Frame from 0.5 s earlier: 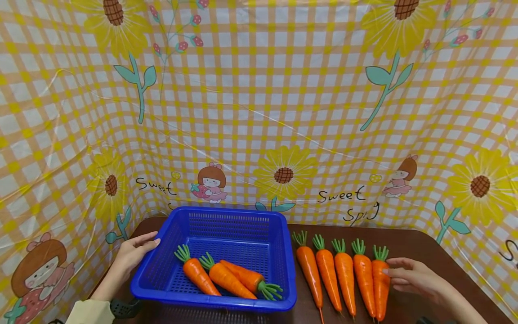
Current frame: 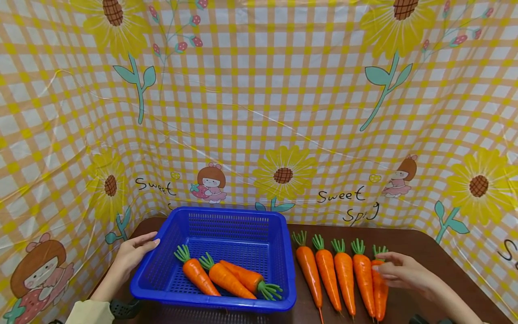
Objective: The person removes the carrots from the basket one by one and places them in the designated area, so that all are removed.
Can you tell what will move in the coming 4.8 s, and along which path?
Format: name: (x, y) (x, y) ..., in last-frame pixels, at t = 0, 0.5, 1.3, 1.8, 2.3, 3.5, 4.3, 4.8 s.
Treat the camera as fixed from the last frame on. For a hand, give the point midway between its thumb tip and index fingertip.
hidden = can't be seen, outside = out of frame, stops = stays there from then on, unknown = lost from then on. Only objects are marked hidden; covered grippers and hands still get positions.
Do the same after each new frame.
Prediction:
right hand: (388, 260) (375, 257) (349, 253) (334, 250) (322, 247) (287, 244) (269, 248) (261, 253)

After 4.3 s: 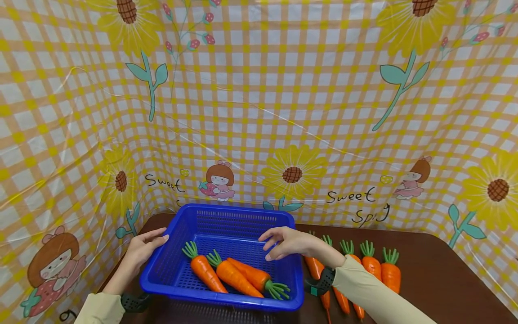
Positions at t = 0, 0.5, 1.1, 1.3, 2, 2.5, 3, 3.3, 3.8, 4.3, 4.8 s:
orange toy carrot: (253, 275) (253, 275) (253, 275) (253, 275) (251, 272) (253, 273) (250, 263) (249, 258) (249, 250) (251, 245) (259, 242)
right hand: (277, 247) (269, 253) (268, 262) (267, 267) (264, 272) (266, 270) (264, 262) (264, 257) (264, 250) (266, 244) (271, 237)

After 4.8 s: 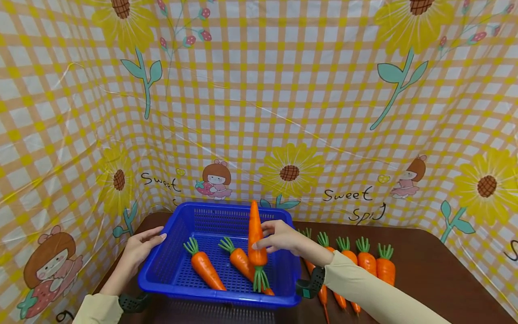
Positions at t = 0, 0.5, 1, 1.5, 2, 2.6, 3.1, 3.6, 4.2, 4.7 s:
orange toy carrot: (257, 240) (262, 241) (272, 240) (282, 239) (293, 240) (314, 237) (327, 234) (345, 235) (364, 247) (374, 252)
right hand: (269, 235) (275, 234) (286, 232) (299, 231) (310, 231) (330, 231) (344, 229) (361, 230) (382, 242) (390, 247)

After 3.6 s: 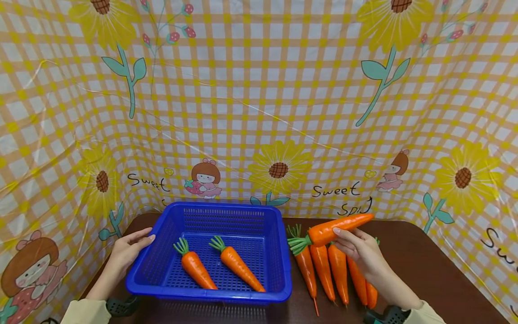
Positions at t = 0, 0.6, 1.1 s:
orange toy carrot: (333, 229) (352, 241) (362, 245)
right hand: (349, 224) (369, 235) (376, 240)

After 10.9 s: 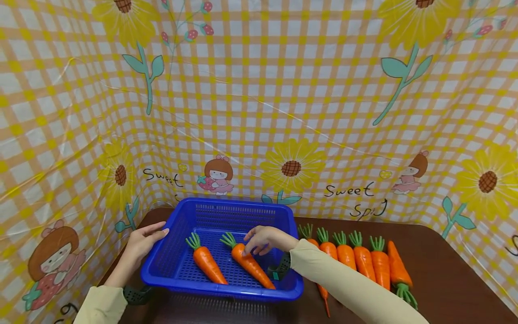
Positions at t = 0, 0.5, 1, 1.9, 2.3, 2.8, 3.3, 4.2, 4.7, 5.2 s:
orange toy carrot: (250, 265) (250, 266) (249, 266) (248, 265) (248, 265) (247, 264) (248, 258) (256, 249) (263, 244) (271, 237)
right hand: (257, 246) (256, 249) (255, 253) (253, 256) (254, 254) (253, 253) (252, 246) (259, 234) (267, 228) (281, 218)

